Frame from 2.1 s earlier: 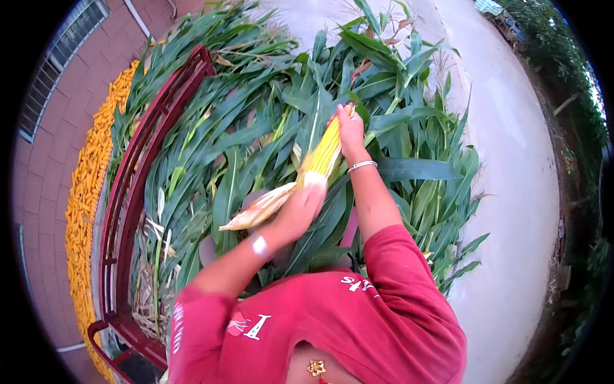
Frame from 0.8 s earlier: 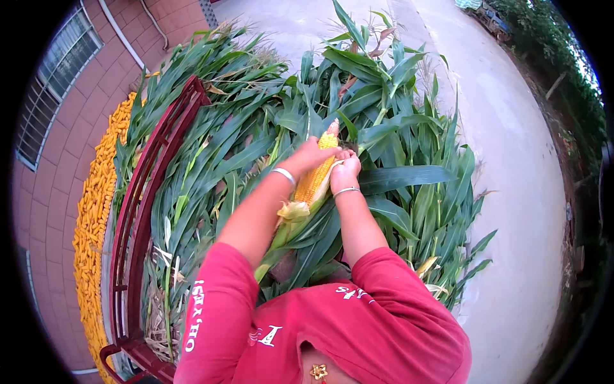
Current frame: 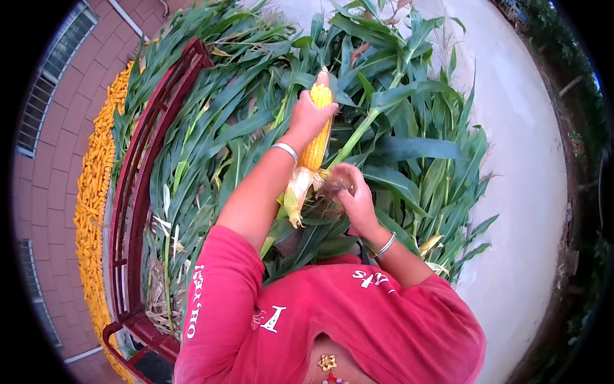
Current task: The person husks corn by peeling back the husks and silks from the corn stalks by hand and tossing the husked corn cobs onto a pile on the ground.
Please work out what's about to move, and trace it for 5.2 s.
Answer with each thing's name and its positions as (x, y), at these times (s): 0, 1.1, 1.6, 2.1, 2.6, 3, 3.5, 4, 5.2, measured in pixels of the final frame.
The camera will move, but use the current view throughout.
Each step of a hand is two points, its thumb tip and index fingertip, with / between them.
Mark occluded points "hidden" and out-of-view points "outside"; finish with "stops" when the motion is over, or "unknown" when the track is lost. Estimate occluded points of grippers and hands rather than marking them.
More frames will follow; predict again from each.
ear of corn: (317, 130) (334, 135) (331, 143) (330, 146) (317, 117) (284, 109) (298, 123) (276, 96) (56, 235)
leafy corn stalk: (305, 197) (341, 159) (342, 163) (342, 166) (296, 198) (299, 176) (284, 197) (276, 193) (291, 204)
left hand: (337, 107)/(314, 99) (353, 114)/(334, 112) (355, 121)/(337, 123) (356, 124)/(345, 133) (335, 89)/(330, 98) (287, 80)/(272, 79) (278, 99)/(286, 99) (215, 193)/(227, 197) (89, 233)/(77, 221)
right hand: (336, 191)/(339, 167) (310, 172)/(320, 162) (311, 174)/(326, 165) (311, 173)/(328, 166) (314, 161)/(325, 150) (307, 149)/(316, 114) (283, 169)/(283, 129) (269, 80)/(273, 80) (310, 146)/(299, 142)

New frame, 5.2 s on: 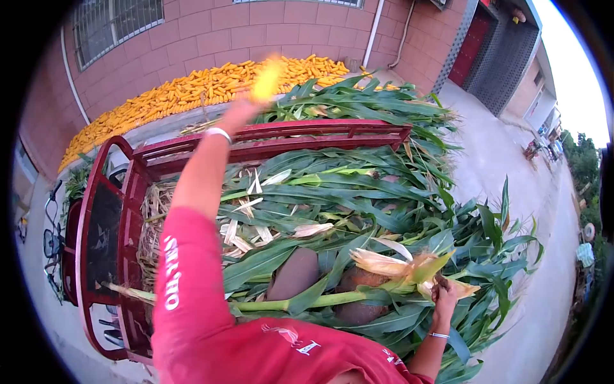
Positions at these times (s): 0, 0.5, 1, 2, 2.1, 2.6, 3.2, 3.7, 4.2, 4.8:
leafy corn stalk: (369, 295) (334, 298) (329, 241) (335, 263) (335, 263) (335, 263) hidden hidden hidden hidden
ear of corn: hidden hidden hidden (333, 211) (332, 212) (341, 204) (355, 212) (406, 243) (435, 273) (430, 272)
leafy corn stalk: hidden hidden hidden (310, 219) (310, 219) (322, 213) (330, 219) (367, 243) (390, 267) (404, 268)
left hand: (295, 136)/(287, 110) (246, 323)/(252, 307) (247, 256)/(245, 247) (287, 220)/(288, 212) (289, 218)/(288, 217) (294, 221)/(289, 216) (295, 218)/(294, 209) (327, 254)/(320, 243) (324, 288)/(322, 273) (477, 274)/(463, 269)
right hand: (440, 284)/(438, 277) (395, 300)/(391, 273) (374, 242)/(372, 223) (348, 257)/(351, 247) (348, 257)/(350, 247) (351, 253)/(354, 244) (376, 210)/(368, 209) (435, 243)/(426, 231) (446, 275)/(452, 267) (438, 273)/(451, 265)

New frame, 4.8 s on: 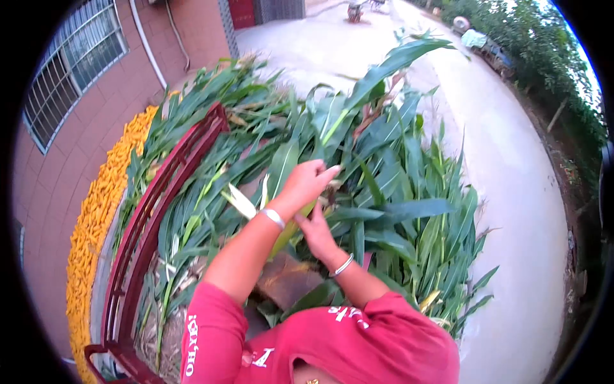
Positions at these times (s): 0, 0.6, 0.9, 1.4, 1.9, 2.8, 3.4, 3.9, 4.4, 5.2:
ear of corn: (302, 209) (280, 215) (261, 231) (266, 233) (279, 233) (283, 232) (284, 256) (284, 253) stops
leafy corn stalk: (278, 230) (259, 249) (241, 263) (245, 261) (255, 258) (261, 258) (250, 271) (249, 271) (249, 264) (249, 264)
left hand: (337, 170)/(321, 179) (305, 162)/(292, 174) (261, 186)/(253, 203) (267, 193)/(267, 199) (287, 213)/(289, 207) (274, 191)/(281, 198) (191, 240)/(196, 247) (237, 245)/(230, 241) (257, 252)/(246, 256) (253, 249)/(244, 257)
right hand: (296, 212)/(307, 189) (275, 216)/(283, 189) (256, 234)/(262, 198) (288, 196)/(275, 193) (298, 216)/(304, 199) (306, 221)/(304, 222) (317, 266)/(318, 267) (297, 279)/(290, 250) (303, 267)/(296, 257) (304, 274)/(305, 267)

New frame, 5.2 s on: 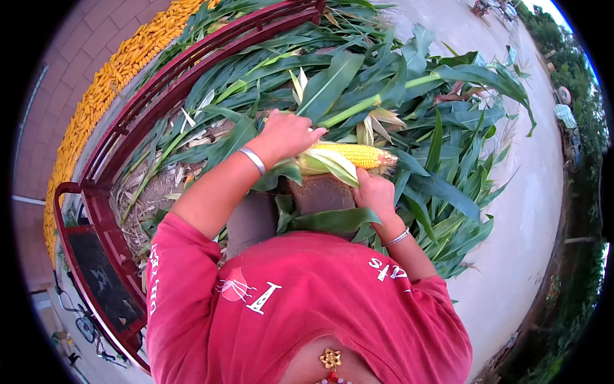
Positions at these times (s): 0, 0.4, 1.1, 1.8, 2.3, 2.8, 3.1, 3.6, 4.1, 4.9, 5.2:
ear of corn: (349, 156) (342, 162) (351, 151) (348, 148) (349, 146) (342, 122) (341, 120) (343, 133) (304, 119) (246, 98) (237, 120)
leafy corn stalk: (297, 146) (284, 152) (292, 146) (310, 136) (305, 139) (293, 141) (290, 145) (294, 149) (301, 165) (268, 178) (269, 172)
left hand: (321, 131)/(303, 134) (269, 127)/(260, 135) (360, 167)/(368, 142) (355, 162)/(359, 131) (368, 162)/(366, 134) (372, 122)/(359, 106) (374, 122)/(358, 103) (374, 139)/(360, 121) (316, 79)/(312, 82) (200, 54)/(212, 59) (205, 85)/(204, 87)
right hand: (354, 186)/(361, 179) (351, 207)/(356, 201) (318, 190)/(325, 188) (389, 150)/(378, 130) (366, 138)/(355, 132) (350, 163)/(338, 156) (335, 177)/(356, 144) (302, 180)/(298, 166) (325, 206)/(323, 194) (303, 158)/(318, 97) (264, 167)/(273, 131)

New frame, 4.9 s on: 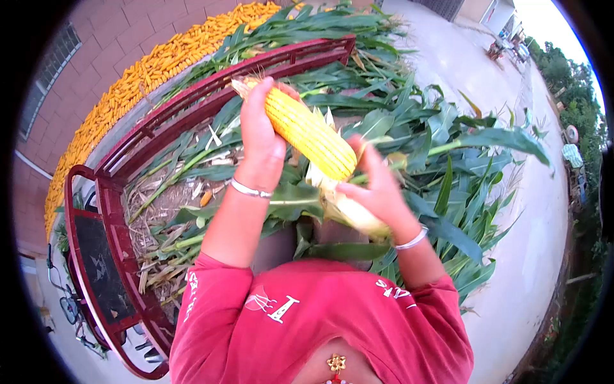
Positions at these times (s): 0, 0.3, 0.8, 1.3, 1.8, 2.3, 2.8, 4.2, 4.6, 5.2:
ear of corn: (302, 130) (283, 146) (286, 126) (300, 97) (365, 167) (348, 193) (348, 180) (279, 147) (147, 10) hidden
leafy corn stalk: (321, 197) (312, 195) (312, 194) (310, 195) (330, 203) (365, 174) (365, 174) (324, 189) (325, 191) (310, 140)
left hand: (269, 83)/(278, 89) (260, 109)/(257, 111) (297, 117)/(276, 105) (317, 112)/(282, 83) (357, 192)/(375, 167) (329, 137)/(332, 132) (326, 97)/(331, 117) (243, 143)/(259, 116) (211, 149)/(222, 128) (224, 198)/(222, 191)
right hand: (339, 188)/(356, 138) (300, 192)/(311, 162) (303, 182)/(312, 168) (326, 160)/(329, 129) (379, 149)/(358, 144) (331, 199)/(342, 141) (338, 197)/(353, 167) (334, 226)/(327, 188) (337, 212)/(323, 169) (327, 144)/(310, 116)

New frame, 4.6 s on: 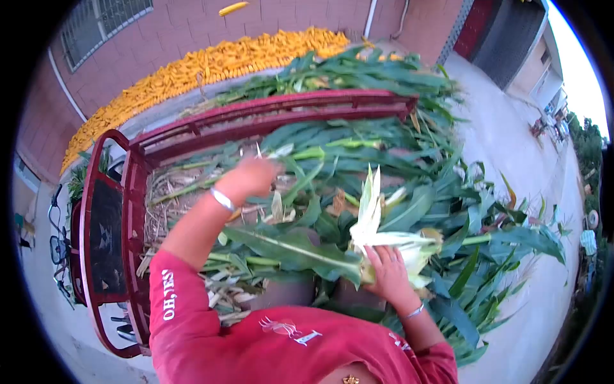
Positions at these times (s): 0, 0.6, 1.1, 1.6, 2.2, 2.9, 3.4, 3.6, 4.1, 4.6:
leafy corn stalk: (365, 264) (360, 204) (351, 233) (356, 232) (356, 232) (356, 232) hidden hidden hidden hidden
corn stalk with unhusked ear: (302, 155) (302, 155) (302, 155) (302, 155) (310, 152) (347, 165) (396, 263) (385, 271) (393, 270) (399, 270)
left hand: (264, 186)/(280, 167) (257, 229)/(257, 221) (269, 241)/(269, 240) (273, 164)/(272, 156) (275, 174)/(273, 162) (306, 195)/(299, 193) (294, 312)/(292, 310) (302, 309)/(293, 298) (466, 245)/(453, 237) (470, 244)/(454, 244)
right hand: (368, 284)/(370, 244) (375, 212)/(367, 180) (365, 244)/(358, 221) (363, 241)/(358, 221) (361, 239)/(358, 221) (364, 228)/(367, 206) (455, 239)/(458, 227) (444, 244)/(448, 234) (441, 250)/(441, 239) (449, 253)/(443, 241)

